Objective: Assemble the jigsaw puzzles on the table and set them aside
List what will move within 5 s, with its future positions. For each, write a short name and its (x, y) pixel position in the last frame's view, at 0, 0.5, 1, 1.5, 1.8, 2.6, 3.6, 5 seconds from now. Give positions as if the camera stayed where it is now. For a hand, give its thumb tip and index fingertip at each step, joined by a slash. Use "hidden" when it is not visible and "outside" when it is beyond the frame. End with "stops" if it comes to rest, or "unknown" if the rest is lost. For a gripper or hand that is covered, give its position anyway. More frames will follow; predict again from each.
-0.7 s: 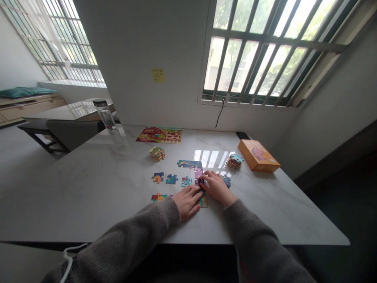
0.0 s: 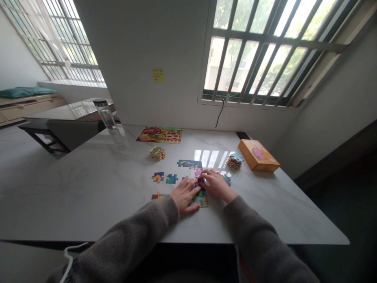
dark blue puzzle piece: (227, 180) (227, 180) (227, 180) (227, 180) (227, 180) (227, 180) hidden (211, 174)
left hand: (199, 207)/(202, 189) (198, 206)/(202, 188) (198, 206)/(201, 187) (200, 207)/(202, 188) (175, 171)/(178, 166) (163, 182)/(165, 174) (165, 182)/(168, 175) (173, 172)/(175, 171)
right hand: (201, 183)/(199, 179) (200, 183)/(199, 179) (202, 168)/(198, 164) (196, 168)/(194, 163) (198, 171)/(195, 164) (186, 183)/(187, 175) (214, 173)/(209, 170) (217, 182)/(215, 173)

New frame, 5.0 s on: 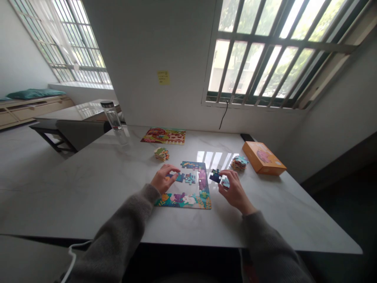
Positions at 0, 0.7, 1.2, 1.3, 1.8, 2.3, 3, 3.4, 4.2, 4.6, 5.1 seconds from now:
dark blue puzzle piece: (216, 176) (191, 178) (196, 177) (197, 176) (193, 178) (191, 182) (179, 176) (149, 176) (151, 177) hidden hidden
left hand: (177, 174)/(179, 172) (189, 174)/(187, 172) (191, 182)/(191, 171) (193, 186)/(193, 171) (188, 184)/(190, 172) (186, 188)/(191, 177) (176, 181)/(179, 173) (147, 178)/(148, 175) (153, 179)/(157, 177) (160, 181)/(165, 176) (163, 181)/(166, 176)
right hand: (222, 184)/(219, 175) (197, 184)/(196, 175) (199, 180)/(199, 185) (200, 180)/(199, 185) (203, 177)/(197, 177) (198, 190)/(194, 180) (202, 185)/(199, 176) (201, 187)/(197, 179) (229, 185)/(229, 181) (230, 185)/(231, 183) (225, 186)/(226, 183)

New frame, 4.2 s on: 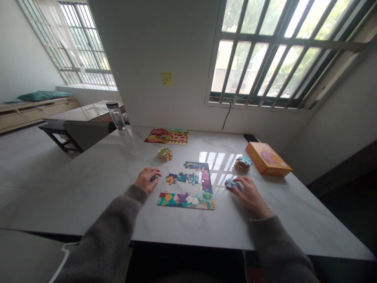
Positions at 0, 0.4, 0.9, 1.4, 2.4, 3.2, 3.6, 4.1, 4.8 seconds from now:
teal leaf-patterned corner puzzle piece: (232, 183) (230, 182) (228, 182) (231, 183) (212, 184) (197, 190) (196, 186) (161, 189) (149, 195)
left hand: (156, 178)/(160, 177) (163, 180)/(168, 176) (166, 181)/(170, 176) (167, 181)/(170, 172) (176, 180)/(178, 177) (194, 196)/(196, 183) (194, 195)/(194, 181) (158, 195)/(160, 192) (144, 201)/(150, 197)
right hand: (233, 186)/(233, 182) (233, 186)/(234, 184) (228, 187)/(230, 183) (231, 186)/(233, 182) (215, 189)/(215, 181) (203, 188)/(200, 181) (199, 189)/(198, 180) (198, 196)/(193, 191) (191, 207)/(186, 204)

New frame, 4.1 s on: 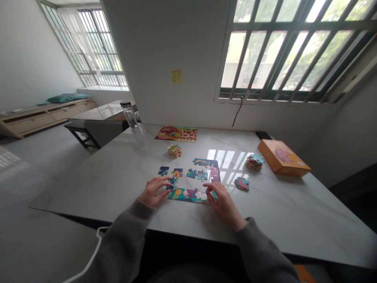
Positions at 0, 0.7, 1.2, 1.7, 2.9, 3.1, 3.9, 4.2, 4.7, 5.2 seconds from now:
teal leaf-patterned corner puzzle piece: (171, 183) (161, 189) (159, 189) (159, 189) (189, 167) (193, 167) (193, 171) (191, 171) (160, 182) (155, 188)
teal and maroon patterned puzzle piece: (202, 175) (202, 175) (202, 175) (203, 175) (204, 169) (204, 169) (202, 172) (201, 172) (170, 185) (164, 193)
left hand: (169, 190)/(171, 187) (156, 194)/(161, 191) (157, 195)/(162, 193) (155, 191)/(159, 183) (191, 171)/(189, 165) (195, 169)/(194, 169) (197, 172)/(194, 174) (198, 172)/(193, 175) (165, 183)/(164, 182) (158, 188)/(154, 188)
right hand: (208, 192)/(203, 187) (201, 202)/(196, 199) (201, 202)/(195, 199) (206, 180)/(203, 178) (207, 170)/(211, 171) (208, 170)/(211, 172) (205, 171)/(209, 175) (204, 172)/(207, 176) (198, 182)/(195, 178) (188, 201)/(183, 197)

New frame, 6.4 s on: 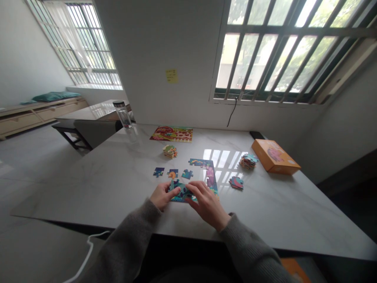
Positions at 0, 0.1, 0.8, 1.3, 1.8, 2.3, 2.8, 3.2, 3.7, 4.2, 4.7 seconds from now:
partly assembled jigsaw border: (211, 185) (211, 185) (211, 185) (211, 185) (211, 185) (211, 185) (211, 185) (211, 185) (211, 185) (198, 195) (209, 197)
teal leaf-patterned corner puzzle piece: (176, 188) (176, 188) (149, 188) (151, 193) (149, 192) (150, 190) (150, 190) (150, 190) (150, 190) (153, 189) (165, 191)
teal and maroon patterned puzzle piece: (186, 192) (186, 191) (158, 191) (161, 194) (161, 193) (163, 193) (163, 193) (163, 193) (163, 193) (166, 192) (177, 194)
left hand: (183, 189)/(182, 189) (182, 188)/(182, 187) (155, 187)/(150, 176) (154, 195)/(158, 187) (160, 212)/(163, 197) (160, 209)/(162, 194) (163, 208)/(167, 193) (164, 209)/(167, 194) (166, 209)/(169, 194) (167, 209)/(170, 195) (179, 212)/(182, 196)
right hand: (186, 200)/(183, 186) (188, 199)/(185, 185) (201, 201)/(195, 190) (200, 202)/(193, 197) (198, 207)/(192, 203) (198, 207)/(192, 203) (198, 208)/(192, 203) (198, 208)/(192, 203) (201, 197)/(195, 189) (193, 170)/(191, 164) (203, 171)/(201, 164)

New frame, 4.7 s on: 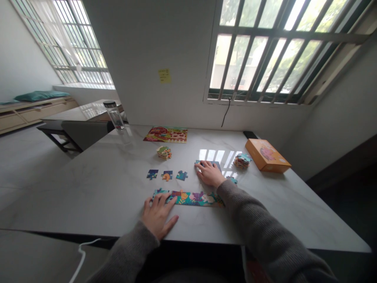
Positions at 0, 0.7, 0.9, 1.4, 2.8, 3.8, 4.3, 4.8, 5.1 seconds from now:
partly assembled jigsaw border: (204, 198) (215, 200) (215, 200) (215, 200) (212, 199) (217, 200) stops
teal leaf-patterned corner puzzle piece: (159, 193) (167, 194) stops
small stack of puzzle pieces with pink and blue top: (232, 180) (232, 180) (232, 180) (238, 182) (202, 181) stops
left hand: (174, 214)/(177, 198) (180, 217)/(183, 200) (180, 217)/(183, 200) (179, 198)/(181, 183) (180, 183)/(183, 175) (191, 207)/(196, 191) (191, 207)/(197, 191) (189, 198)/(193, 186) (175, 200)/(177, 187)
right hand: (198, 172)/(195, 165) (222, 168)/(213, 163) (235, 179)/(228, 173) (236, 187)/(231, 176) (208, 175)/(202, 166) (219, 174)/(218, 168) (206, 169)/(203, 163) (215, 166)/(210, 158) (227, 167)/(219, 162)

